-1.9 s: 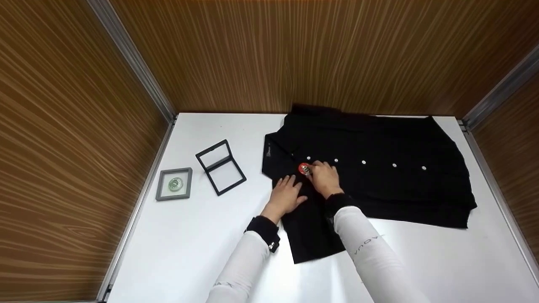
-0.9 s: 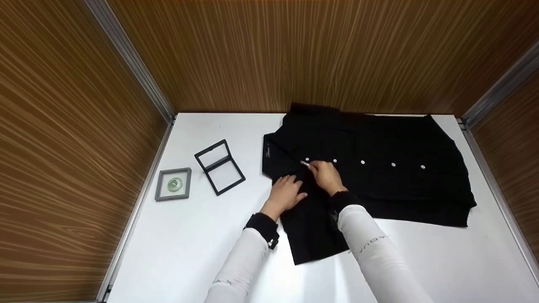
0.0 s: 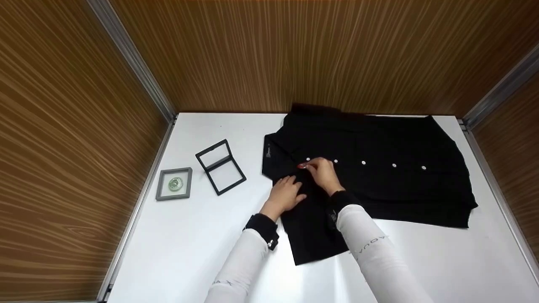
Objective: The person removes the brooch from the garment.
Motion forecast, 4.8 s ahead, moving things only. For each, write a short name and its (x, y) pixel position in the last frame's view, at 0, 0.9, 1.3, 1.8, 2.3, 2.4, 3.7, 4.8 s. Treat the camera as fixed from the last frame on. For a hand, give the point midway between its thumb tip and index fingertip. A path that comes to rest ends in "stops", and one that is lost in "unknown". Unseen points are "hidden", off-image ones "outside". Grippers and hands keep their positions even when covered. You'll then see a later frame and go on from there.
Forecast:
round red brooch: (304, 166) (304, 170) (300, 175) stops
left hand: (307, 187) (297, 182) (298, 182) (299, 182) (300, 175) stops
right hand: (311, 163) (313, 167) (309, 175) (312, 181) (313, 177) stops

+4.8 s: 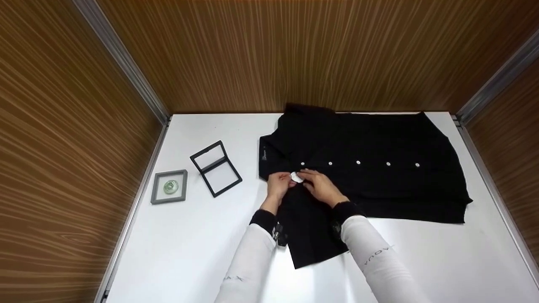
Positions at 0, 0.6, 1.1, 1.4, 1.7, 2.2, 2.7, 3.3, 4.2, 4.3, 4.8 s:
round red brooch: (297, 178) (298, 171) (301, 174) (300, 174) (298, 172) (303, 167) (301, 167) (295, 166) (299, 167) stops
left hand: (296, 174) (296, 171) (294, 174) (294, 180) (296, 182) (296, 173) (303, 165) (300, 164) (299, 170) stops
right hand: (305, 177) (308, 168) stops

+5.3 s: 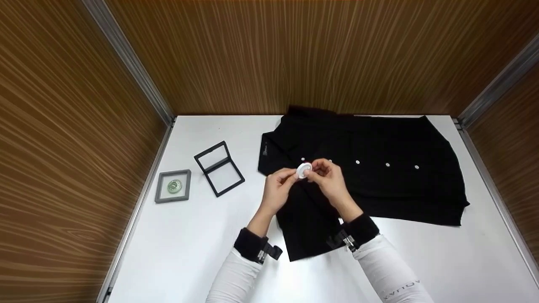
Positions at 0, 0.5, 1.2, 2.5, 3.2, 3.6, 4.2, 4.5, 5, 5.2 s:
round red brooch: (304, 170) (304, 171) (301, 176) (267, 182) (234, 182) (224, 178) stops
left hand: (304, 171) (304, 171) (301, 174) (270, 182) (239, 183) (229, 179) (231, 178) (229, 181) (229, 176) (225, 166)
right hand: (311, 168) (311, 168) (309, 172) (315, 189) (336, 187) (336, 190) unknown

